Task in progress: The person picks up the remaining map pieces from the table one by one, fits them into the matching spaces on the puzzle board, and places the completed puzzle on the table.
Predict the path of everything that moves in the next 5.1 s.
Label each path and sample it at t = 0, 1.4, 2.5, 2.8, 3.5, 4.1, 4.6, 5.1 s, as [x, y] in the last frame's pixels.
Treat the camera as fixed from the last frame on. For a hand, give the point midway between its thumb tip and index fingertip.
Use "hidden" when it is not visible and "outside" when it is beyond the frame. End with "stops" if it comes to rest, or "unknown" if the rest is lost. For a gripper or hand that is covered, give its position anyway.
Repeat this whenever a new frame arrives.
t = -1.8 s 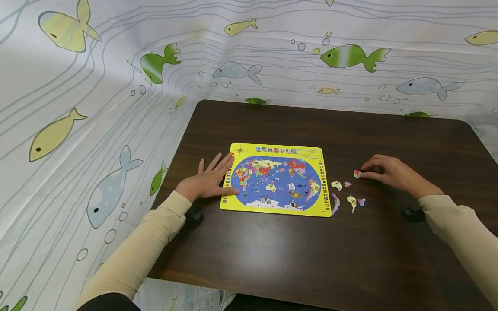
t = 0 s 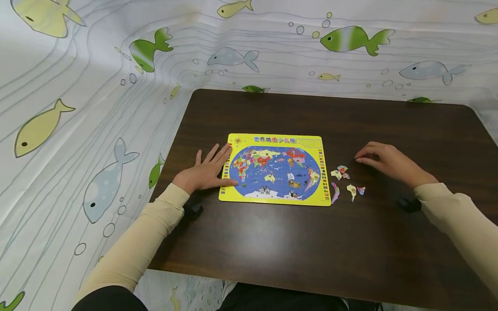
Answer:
red and yellow map puzzle piece: [342, 169] [342, 169] [348, 168] [348, 168] [348, 167] [348, 167] [349, 166] [347, 160]

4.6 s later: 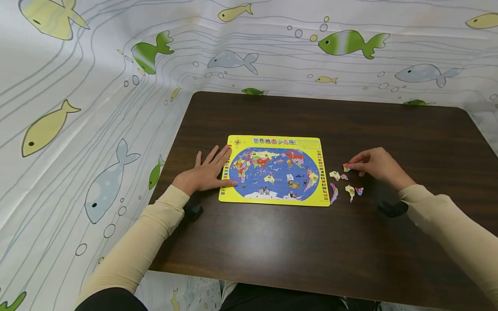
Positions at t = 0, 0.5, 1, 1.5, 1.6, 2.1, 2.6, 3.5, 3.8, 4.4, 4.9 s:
red and yellow map puzzle piece: [347, 167] [345, 161] [281, 159] [242, 171] stops
right hand: [348, 167] [347, 158] [282, 156] [239, 168] [239, 169] [238, 167] [236, 174] [234, 176] [234, 176] [235, 173] [235, 172]

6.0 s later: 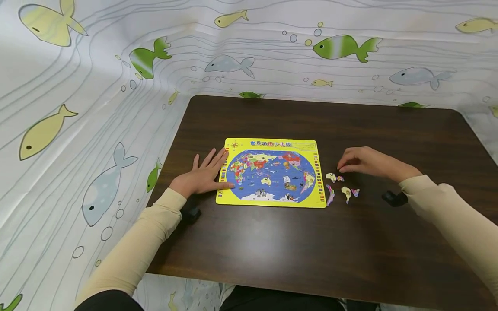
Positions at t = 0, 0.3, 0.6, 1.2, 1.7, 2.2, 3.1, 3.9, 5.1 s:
pale yellow Australia puzzle piece: [331, 176] [331, 176] [331, 176] [330, 175] [329, 174] [329, 175] [329, 174] [313, 168] [268, 178]
right hand: [337, 171] [340, 171] [335, 174] [328, 172] [325, 172] [325, 172] [328, 173] [313, 165] [267, 175]

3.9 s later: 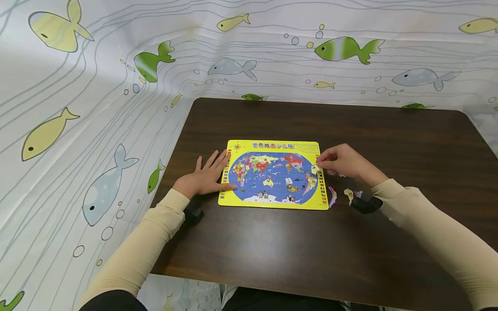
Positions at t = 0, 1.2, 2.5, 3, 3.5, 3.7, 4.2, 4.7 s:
pale yellow Australia puzzle piece: [315, 169] [270, 180] stops
right hand: [315, 167] [269, 177] [342, 169] [342, 174] stops

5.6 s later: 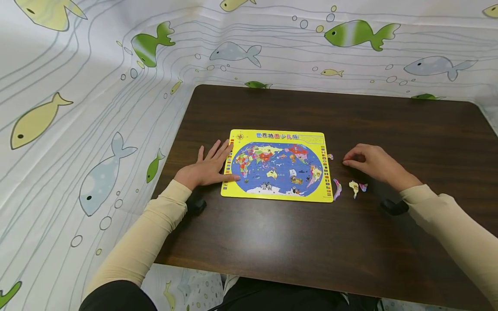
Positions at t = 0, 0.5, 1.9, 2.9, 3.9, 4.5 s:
tiny pink map puzzle piece: [330, 156] [329, 157] [331, 158] [331, 157] [314, 166] [314, 169]
right hand: [344, 164] [329, 159] [336, 160] [334, 161] [316, 167] [314, 172]

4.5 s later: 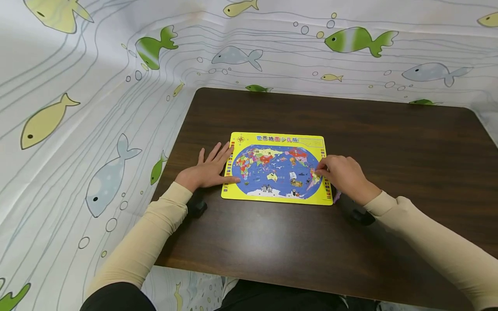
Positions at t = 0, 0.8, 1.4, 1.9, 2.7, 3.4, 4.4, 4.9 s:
long curved purple map puzzle piece: [338, 195] [338, 195] [338, 195] [338, 189] [341, 186] [342, 183] [322, 180] [319, 183]
right hand: [314, 174] [316, 169] [326, 172] [332, 185] [337, 178] [341, 176] [319, 171] [313, 175]

